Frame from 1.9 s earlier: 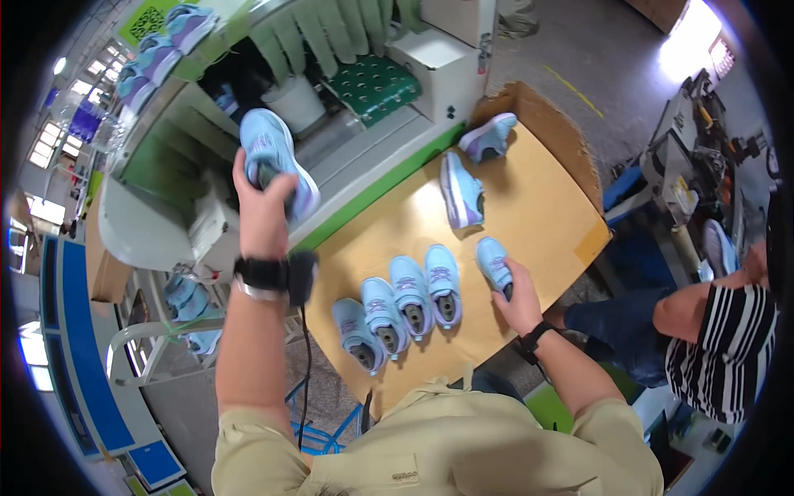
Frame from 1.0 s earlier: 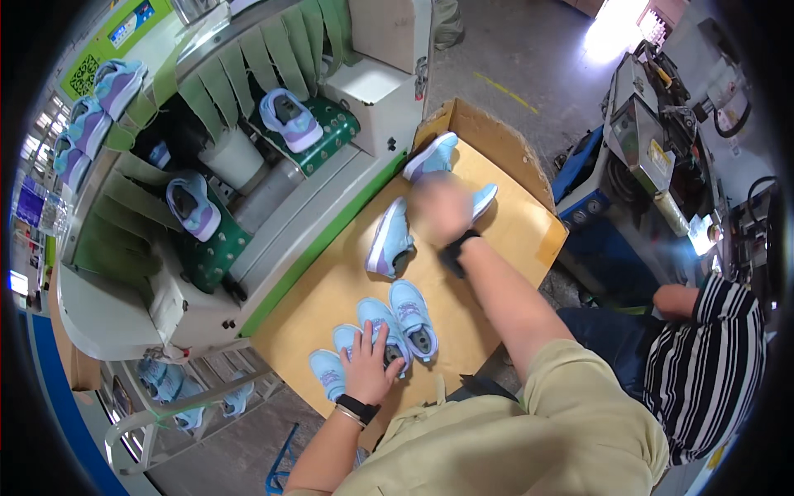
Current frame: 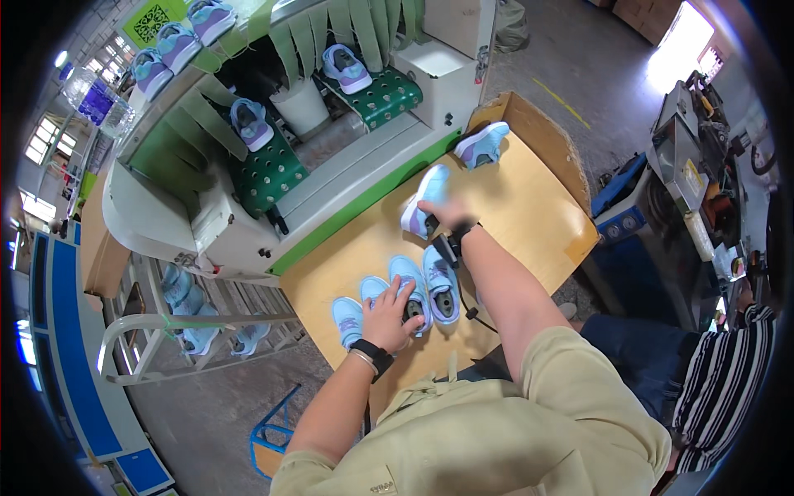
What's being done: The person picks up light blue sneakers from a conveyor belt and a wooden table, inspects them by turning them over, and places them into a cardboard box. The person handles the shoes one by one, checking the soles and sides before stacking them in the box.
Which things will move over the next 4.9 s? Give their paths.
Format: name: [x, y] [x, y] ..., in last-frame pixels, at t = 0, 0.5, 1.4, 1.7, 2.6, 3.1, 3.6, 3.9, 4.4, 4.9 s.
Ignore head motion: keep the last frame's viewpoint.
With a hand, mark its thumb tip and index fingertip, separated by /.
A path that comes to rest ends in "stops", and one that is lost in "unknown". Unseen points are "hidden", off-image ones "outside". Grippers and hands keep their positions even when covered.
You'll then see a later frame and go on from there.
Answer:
light blue sneaker: [426, 201] [397, 216] [397, 216] [397, 216] [353, 266] [357, 271] stops
light blue sneaker: [481, 144] [477, 142] [362, 269] [331, 281] [333, 291] stops
light blue sneaker: [499, 238] [477, 263] [477, 263] [477, 263] [477, 263] [477, 263] [477, 263] [477, 263] [479, 268] [471, 292]
light blue sneaker: hidden hidden hidden [491, 175] [491, 175] [540, 172] [386, 233] [383, 252] stops
light blue sneaker: [440, 285] [440, 285] [440, 285] [440, 285] [440, 285] [440, 285] [438, 287] [436, 288] [449, 304] [448, 318]
left hand: [423, 321]/[412, 283] [424, 324]/[412, 287] [416, 319]/[401, 284] [416, 326]/[400, 294] [429, 357]/[408, 322] [428, 358]/[410, 316] [428, 354]/[409, 312] [422, 340]/[404, 306] [459, 338]/[449, 294] [358, 349]/[335, 337]
right hand: [421, 205]/[450, 198] [469, 152]/[494, 160] [361, 264]/[374, 240] [330, 287]/[329, 259] [364, 289]/[361, 250] [522, 200]/[541, 178] [408, 259]/[402, 219] [427, 268]/[418, 250] [482, 298]/[497, 265] [471, 274]/[484, 259]

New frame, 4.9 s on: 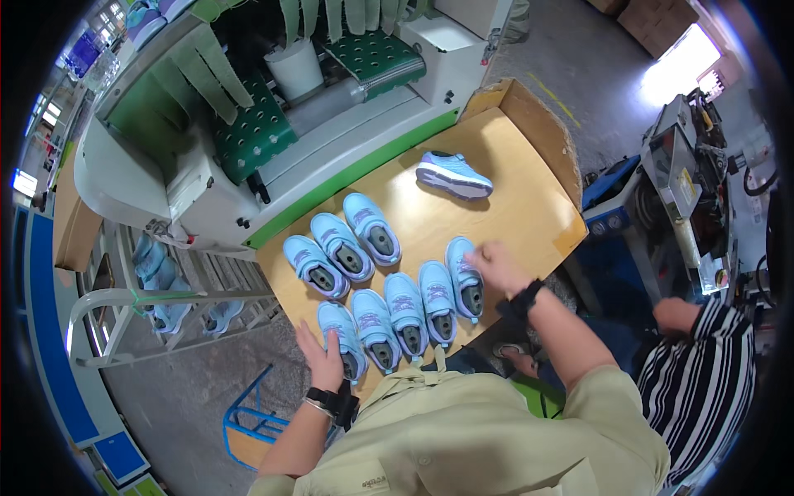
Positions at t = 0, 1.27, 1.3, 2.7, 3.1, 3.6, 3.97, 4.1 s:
light blue sneaker: [465, 278] [480, 248] [481, 230] [356, 26] [356, 26] [356, 26] [356, 26] hidden
light blue sneaker: [453, 176] [255, 114] [255, 114] [240, 86] [240, 86] [240, 86] [240, 86] hidden
light blue sneaker: hidden hidden hidden [491, 170] [491, 170] [466, 185] [443, 224] [450, 280]
left hand: [339, 331]/[315, 316] [280, 125]/[226, 122] [279, 126]/[224, 123] [378, 327]/[365, 304] [378, 327]/[366, 304] [384, 329]/[371, 305] [381, 327]/[369, 302] [385, 324]/[373, 298]
right hand: [467, 258]/[482, 243] [482, 274]/[500, 237] [484, 254]/[504, 214] [417, 291]/[416, 273] [462, 190]/[474, 156] [487, 189]/[509, 174] [464, 226]/[461, 194] [481, 278]/[474, 243]

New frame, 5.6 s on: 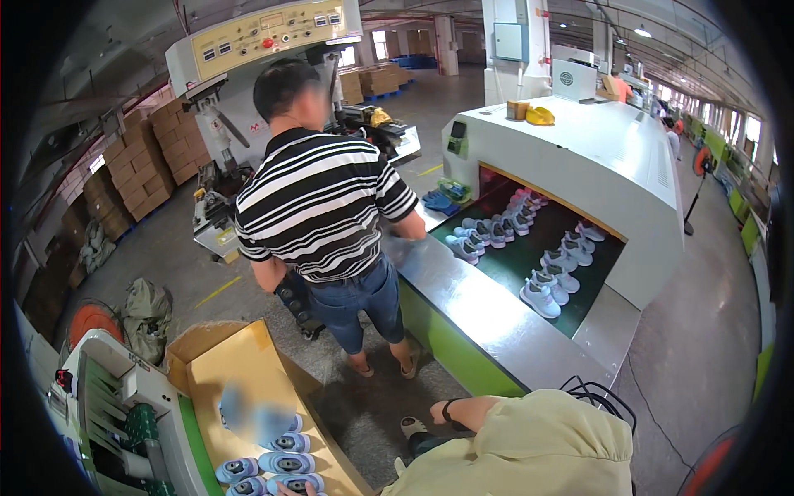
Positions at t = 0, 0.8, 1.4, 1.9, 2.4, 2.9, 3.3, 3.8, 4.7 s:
light blue sneaker: [287, 441] [287, 441] [287, 441] [287, 441] [287, 441] [287, 441] [287, 441] [270, 415] [115, 440]
light blue sneaker: [232, 407] [232, 407] [232, 407] [232, 407] [232, 407] [232, 407] [232, 407] [236, 415] outside
left hand: [313, 482]/[278, 485] [309, 482]/[276, 486] [312, 484]/[274, 486] [319, 479]/[285, 482] [315, 478]/[283, 480] [315, 478]/[283, 479] [298, 482]/[276, 477] [249, 423]/[233, 424] outside
right hand: [434, 424]/[437, 420] [437, 426]/[439, 420] [436, 424]/[438, 419] [450, 414]/[454, 411] [439, 417]/[442, 413] [445, 411]/[449, 410] [348, 407]/[343, 399] [284, 417]/[272, 396] [200, 378]/[195, 352]

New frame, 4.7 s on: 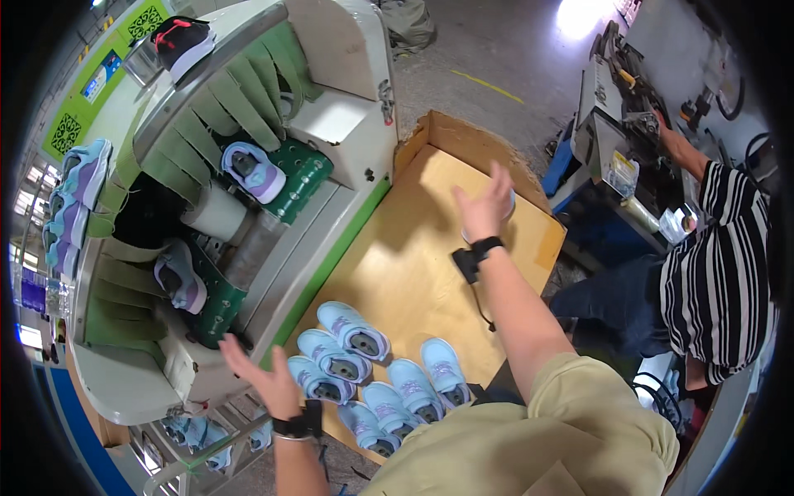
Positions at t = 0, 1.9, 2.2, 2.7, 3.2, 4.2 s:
light blue sneaker: [352, 330] [352, 330] [352, 330] [352, 330] [344, 319] [251, 191]
light blue sneaker: [445, 373] [268, 180] [248, 165] stops
light blue sneaker: hidden [387, 220] [395, 234] [414, 345] [294, 425] [194, 293]
left hand: [273, 345]/[231, 331] [276, 370]/[230, 356] [342, 385]/[319, 368] [451, 369]/[396, 333] [314, 433]/[271, 408] [220, 293]/[183, 292]
right hand: [452, 200]/[484, 173] [304, 215]/[322, 178] [400, 247]/[401, 217] [434, 353]/[427, 319] [363, 341]/[342, 307] [281, 202]/[278, 157]

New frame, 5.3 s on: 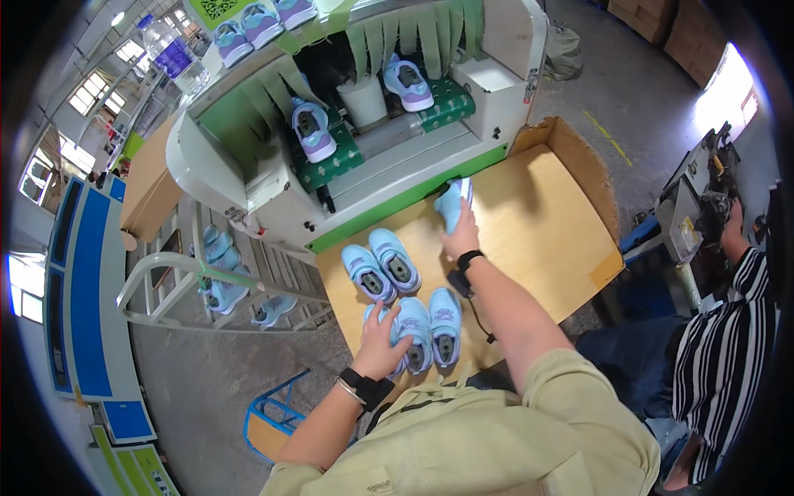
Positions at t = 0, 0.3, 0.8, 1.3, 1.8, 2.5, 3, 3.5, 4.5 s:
light blue sneaker: [454, 205] [498, 235] [495, 318] [471, 327] [471, 327] [471, 327] [471, 327] [472, 326] [458, 313]
light blue sneaker: hidden hidden [655, 232] [655, 232] [449, 248] [424, 252] stops
left hand: [409, 341]/[395, 309] [383, 348]/[369, 326] [426, 356]/[416, 324] [422, 361]/[414, 325] [423, 357]/[415, 324] [376, 274]/[353, 259] [400, 326]/[381, 289] [419, 361]/[410, 322] [418, 357]/[408, 321]
right hand: [442, 236]/[465, 199] [517, 231]/[523, 212] [484, 322]/[496, 296] [501, 238]/[515, 214] [477, 237]/[474, 214] [427, 276]/[438, 247] [461, 317]/[472, 282] [469, 339]/[466, 307] [453, 320]/[454, 302]

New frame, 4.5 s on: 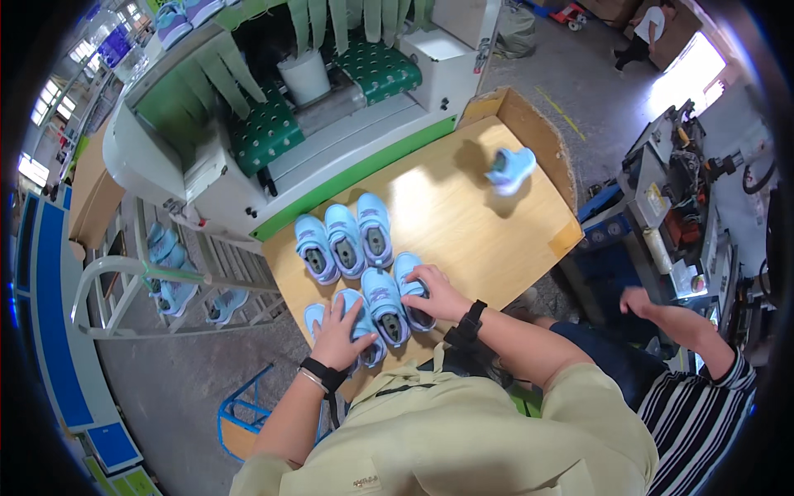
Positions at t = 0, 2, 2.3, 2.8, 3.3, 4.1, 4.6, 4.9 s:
light blue sneaker: hidden hidden [418, 170] [418, 170] [418, 170] [457, 276] [450, 279] [452, 285]
left hand: [377, 340]/[362, 303] [368, 338]/[349, 305] [367, 336]/[348, 303] [370, 338]/[352, 305] [368, 347]/[350, 315] [369, 340]/[351, 310] [367, 327]/[349, 297] [323, 262]/[296, 244]
right hand: [409, 298]/[409, 279] [433, 344]/[451, 298] [427, 347]/[448, 305] [438, 343]/[454, 306] [440, 186]/[450, 156] [478, 294]/[467, 279] [446, 296]/[463, 270] [435, 232]/[452, 204]

